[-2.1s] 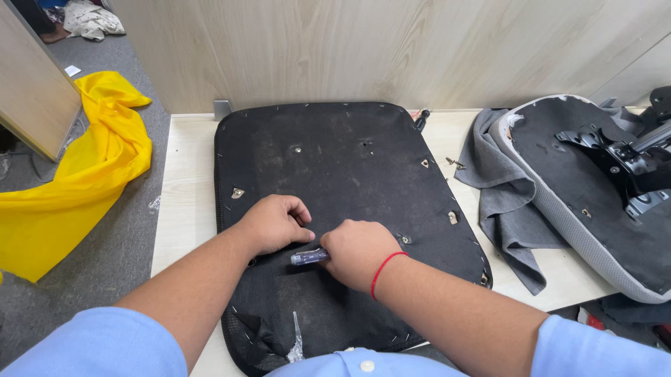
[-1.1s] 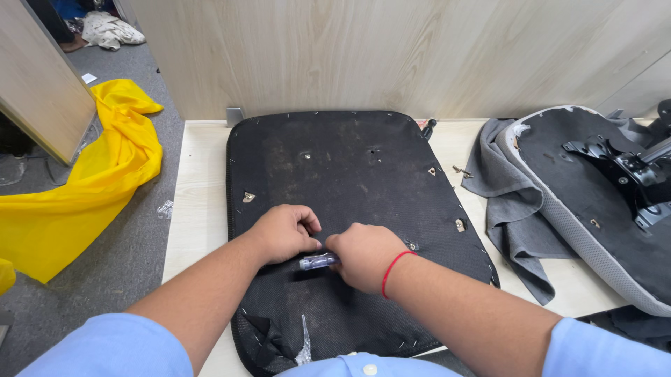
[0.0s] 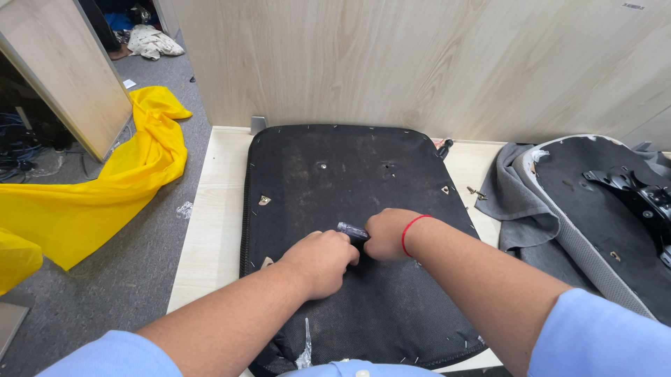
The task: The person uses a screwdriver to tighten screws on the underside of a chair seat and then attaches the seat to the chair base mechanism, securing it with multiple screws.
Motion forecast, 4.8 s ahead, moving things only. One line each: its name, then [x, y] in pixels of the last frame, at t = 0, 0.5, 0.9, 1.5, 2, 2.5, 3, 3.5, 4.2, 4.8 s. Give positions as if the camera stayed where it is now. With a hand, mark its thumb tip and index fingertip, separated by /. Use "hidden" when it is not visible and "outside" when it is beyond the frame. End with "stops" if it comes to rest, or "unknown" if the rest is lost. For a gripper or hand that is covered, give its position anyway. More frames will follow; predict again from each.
clear-handled screwdriver: [360, 234] [367, 228] [370, 225] [371, 226] [368, 229] [366, 230] [365, 229] [369, 223] [321, 202] [316, 197]
left hand: [340, 269]/[353, 264] [347, 272]/[359, 260] [333, 271]/[356, 269] [339, 268]/[336, 270] [333, 266]/[340, 272] [335, 270]/[343, 272] [335, 268]/[350, 268] [345, 246]/[324, 242] [325, 217]/[310, 223] [317, 212]/[309, 229]
right hand: [373, 246]/[380, 253] [381, 242]/[383, 244] [381, 240]/[385, 247] [384, 241]/[386, 247] [382, 243]/[382, 246] [380, 243]/[380, 243] [381, 242]/[382, 246] [377, 235]/[380, 236] [350, 257]/[338, 239] [334, 275]/[352, 271]

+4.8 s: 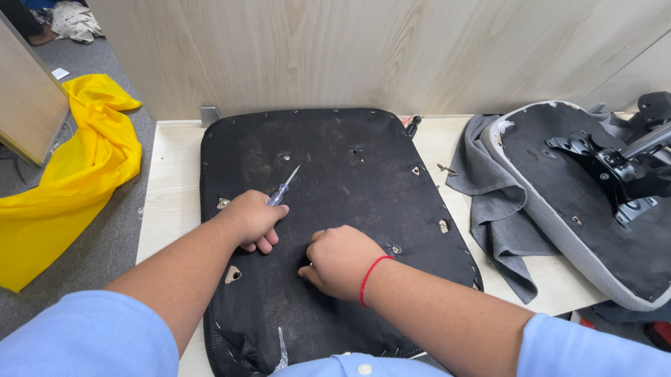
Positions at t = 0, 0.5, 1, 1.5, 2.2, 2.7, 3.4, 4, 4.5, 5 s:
right hand: [305, 275]/[325, 268] [309, 277]/[321, 266] [309, 275]/[318, 259] [315, 270]/[306, 255] [312, 274]/[312, 252] [321, 275]/[302, 257] [307, 271]/[319, 264] [321, 275]/[306, 253] [324, 279]/[303, 261] [325, 278]/[306, 262]

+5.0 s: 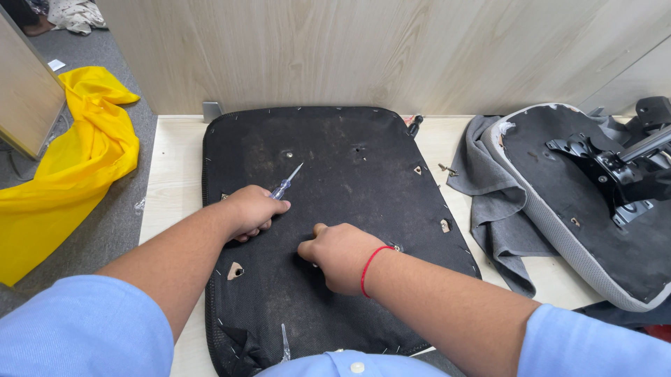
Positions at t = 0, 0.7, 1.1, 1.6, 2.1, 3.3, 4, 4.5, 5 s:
clear-handled screwdriver: [283, 187] [286, 186] [301, 214] [333, 193] [331, 204] [322, 236] [313, 236] stops
small silver screw: [315, 265] [311, 260] [310, 257] stops
left hand: [287, 206]/[276, 220] [280, 205]/[278, 220] [303, 230]/[301, 229] [308, 259]/[313, 255] stops
right hand: [328, 274]/[308, 257] [303, 269]/[320, 262] [330, 222]/[305, 202] [329, 208]/[330, 202] [320, 214]/[324, 206] [319, 226]/[326, 216] [313, 228]/[316, 219] [310, 228]/[329, 221] [306, 225]/[331, 220]

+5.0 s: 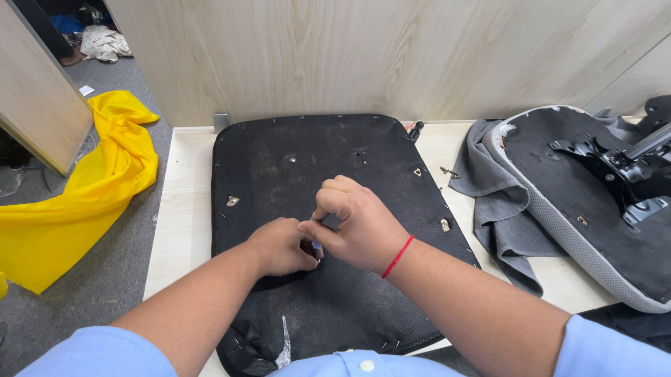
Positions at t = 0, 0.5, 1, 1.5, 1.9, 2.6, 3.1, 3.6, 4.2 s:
left hand: [313, 266]/[315, 259] [311, 262]/[311, 260] [286, 263]/[303, 214] [285, 263]/[299, 212] [284, 265]/[295, 209] [288, 263]/[298, 209] [289, 262]/[298, 211] [320, 252]/[324, 241] [313, 259]/[312, 249]
right hand: [306, 229]/[329, 224] [310, 236]/[329, 231] [312, 236]/[318, 227] [306, 237]/[312, 234] [316, 233]/[321, 229] [318, 232]/[323, 231] [314, 233]/[327, 231] [324, 228]/[323, 220] [313, 233]/[326, 233]

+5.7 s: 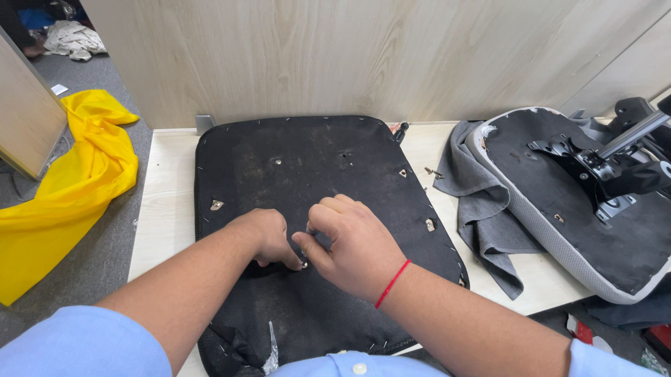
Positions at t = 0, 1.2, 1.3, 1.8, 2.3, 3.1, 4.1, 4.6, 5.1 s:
clear-handled screwdriver: [305, 249] [304, 246] [305, 246] [307, 247] [300, 245] [317, 256] [321, 246] [312, 243] [305, 247]
small silver screw: [304, 265] [306, 265] [305, 265] [306, 265] [307, 263] hidden [327, 260] [318, 258] [315, 259]
left hand: [298, 271]/[271, 260] [302, 266]/[279, 261] [302, 266]/[278, 262] [301, 263]/[275, 263] [300, 263]/[277, 259] [307, 262]/[305, 259] stops
right hand: [298, 241]/[318, 240] [299, 233]/[315, 235] [299, 236]/[316, 238] [295, 236]/[307, 231] [310, 244]/[306, 245] [312, 242]/[323, 242] [325, 231]/[333, 232] [315, 232]/[309, 232] [308, 235]/[318, 236]

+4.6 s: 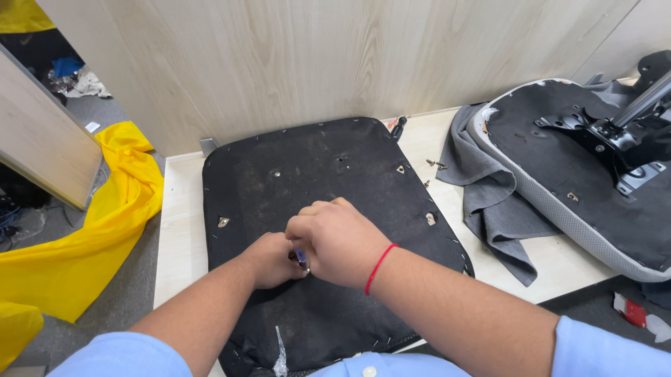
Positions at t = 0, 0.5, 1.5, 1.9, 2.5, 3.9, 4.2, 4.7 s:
left hand: [305, 273]/[304, 267] [305, 274]/[304, 271] [299, 274]/[297, 273] [302, 276]/[302, 271] [302, 277]/[301, 270] [291, 280]/[300, 221] [290, 283]/[300, 220] [289, 286]/[296, 219]
right hand: [302, 245]/[296, 246] [295, 249]/[305, 249] [290, 250]/[290, 249] [288, 241]/[289, 241] [291, 247]/[288, 240] [299, 278]/[303, 274] [306, 277]/[307, 267] [292, 277]/[299, 271]

